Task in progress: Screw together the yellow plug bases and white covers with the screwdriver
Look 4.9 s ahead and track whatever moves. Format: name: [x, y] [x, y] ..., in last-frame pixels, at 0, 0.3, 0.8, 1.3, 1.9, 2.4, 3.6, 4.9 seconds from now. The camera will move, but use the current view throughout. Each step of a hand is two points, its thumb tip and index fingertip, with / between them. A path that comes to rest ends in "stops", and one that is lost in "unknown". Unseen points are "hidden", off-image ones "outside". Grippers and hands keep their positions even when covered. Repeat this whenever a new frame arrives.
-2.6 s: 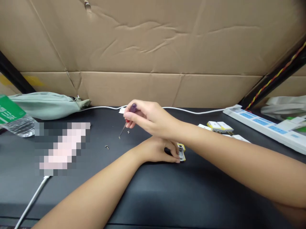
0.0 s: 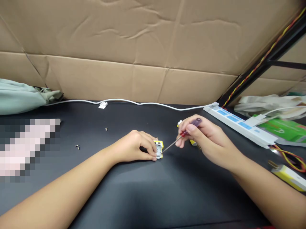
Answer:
purple-handled screwdriver: [183, 135] [183, 134] [183, 134] [183, 135] [181, 135] [182, 136] [176, 138] [178, 137]
right hand: [187, 125]/[184, 132] [187, 125]/[185, 131] [186, 125]/[184, 132] [185, 126]/[183, 133] [184, 126]/[182, 133] [186, 129]/[182, 135] [174, 135]/[180, 121] [175, 141]/[195, 126]

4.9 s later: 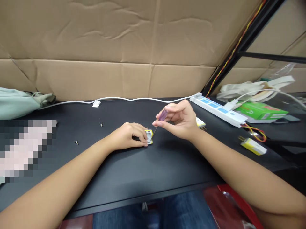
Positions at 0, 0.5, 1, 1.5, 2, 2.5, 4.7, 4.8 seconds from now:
purple-handled screwdriver: [159, 122] [157, 123] [156, 120] [157, 121] [158, 124] [157, 124] [72, 119] [84, 112]
small metal screw: [76, 142] [76, 142] [76, 142] [76, 142] [76, 142] [76, 142] [76, 136] [84, 131]
left hand: [148, 146]/[146, 146] [149, 145]/[146, 147] [148, 143]/[146, 146] [149, 145]/[146, 146] [148, 144]/[147, 145] [149, 148]/[156, 134] unknown
right hand: [158, 126]/[170, 111] [162, 124]/[167, 113] [157, 123]/[162, 108] [163, 121]/[167, 113] [155, 126]/[161, 117] [158, 127]/[162, 116] [73, 117]/[74, 114] [82, 111]/[84, 108]

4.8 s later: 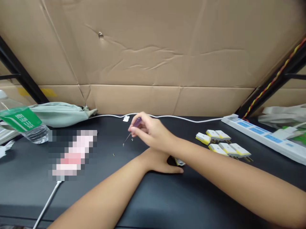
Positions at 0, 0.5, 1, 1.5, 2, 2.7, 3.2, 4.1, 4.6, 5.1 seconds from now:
purple-handled screwdriver: [132, 130] [207, 127] [200, 141] [199, 142] [197, 143] [201, 150] [200, 147] [200, 148] [196, 146] [197, 148]
small metal screw: [123, 145] [181, 145] [183, 157] [183, 158] [183, 160] hidden hidden hidden hidden hidden
left hand: [183, 174]/[186, 152] [182, 172]/[181, 156] [174, 165]/[181, 157] [174, 165]/[182, 157] [174, 165]/[182, 157] [175, 167]/[182, 158] stops
right hand: [131, 129]/[133, 127] [207, 121]/[211, 119] [200, 133]/[202, 134] [198, 134]/[200, 135] [197, 136]/[198, 136] [201, 155]/[211, 139] [194, 151]/[208, 140] [203, 154]/[209, 141] [195, 151]/[202, 136] [193, 152]/[201, 139]

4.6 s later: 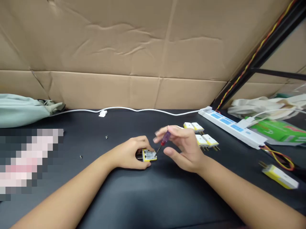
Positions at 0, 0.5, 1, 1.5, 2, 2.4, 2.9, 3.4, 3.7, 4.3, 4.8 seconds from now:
purple-handled screwdriver: [163, 143] [165, 145] [163, 148] [161, 148] [163, 151] [174, 136] [171, 138] [169, 139] [169, 138] [173, 138] [178, 147]
small metal screw: [107, 137] [107, 137] [107, 137] [107, 137] [107, 137] [107, 137] [107, 137] [106, 138] [114, 139] [131, 141] [151, 144]
left hand: [148, 165]/[154, 155] [148, 164]/[154, 155] [148, 164]/[154, 155] [148, 165]/[152, 156] [148, 164]/[152, 156] [140, 139]/[143, 133] [101, 122]/[104, 118] [105, 138]/[108, 138] [103, 137]/[106, 137] [142, 141]/[139, 136] [148, 145]/[145, 138]
right hand: [164, 147]/[168, 132] [162, 148]/[166, 136] [158, 151]/[163, 144] [162, 154]/[159, 142] [162, 154]/[165, 143] [172, 138]/[185, 126] [167, 142]/[177, 130] [164, 143]/[168, 134] [165, 142]/[168, 134] [168, 141]/[176, 132] [177, 148]/[212, 145]

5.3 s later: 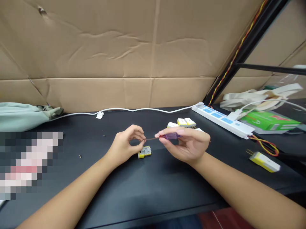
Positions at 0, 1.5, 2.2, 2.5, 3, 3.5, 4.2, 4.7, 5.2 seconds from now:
purple-handled screwdriver: [163, 137] [157, 135] [157, 136] [156, 137] [154, 138] [145, 128] [141, 130] [150, 125] [153, 134]
small metal screw: [145, 140] hidden hidden hidden hidden hidden hidden [136, 139] [137, 147]
left hand: [144, 143]/[143, 135] [144, 146]/[145, 133] [145, 144]/[144, 131] [145, 143]/[142, 128] [145, 142]/[142, 126] [141, 140]/[140, 130] [138, 142]/[139, 132] [136, 149]/[135, 142] [142, 162]/[144, 150]
right hand: [162, 139]/[173, 132] [156, 140]/[165, 125] [156, 140]/[165, 125] [157, 141]/[164, 131] [155, 142]/[160, 132] [145, 133]/[144, 117] [143, 135]/[139, 119] [149, 131]/[155, 112] [151, 140]/[160, 116]

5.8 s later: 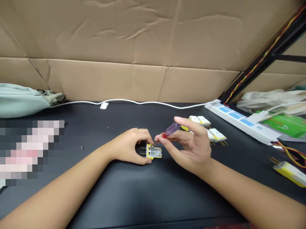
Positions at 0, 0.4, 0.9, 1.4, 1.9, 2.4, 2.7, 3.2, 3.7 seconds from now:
purple-handled screwdriver: [165, 134] [164, 135] [162, 135] [155, 135] [156, 131] [159, 133] [159, 135] [157, 133] [156, 131]
right hand: [163, 142]/[177, 118] [161, 142]/[173, 119] [160, 142]/[170, 119] [157, 144]/[156, 120] [153, 134]/[160, 122] [158, 137]/[164, 125] [157, 137]/[165, 127] [157, 138]/[162, 126] [157, 137]/[162, 124]

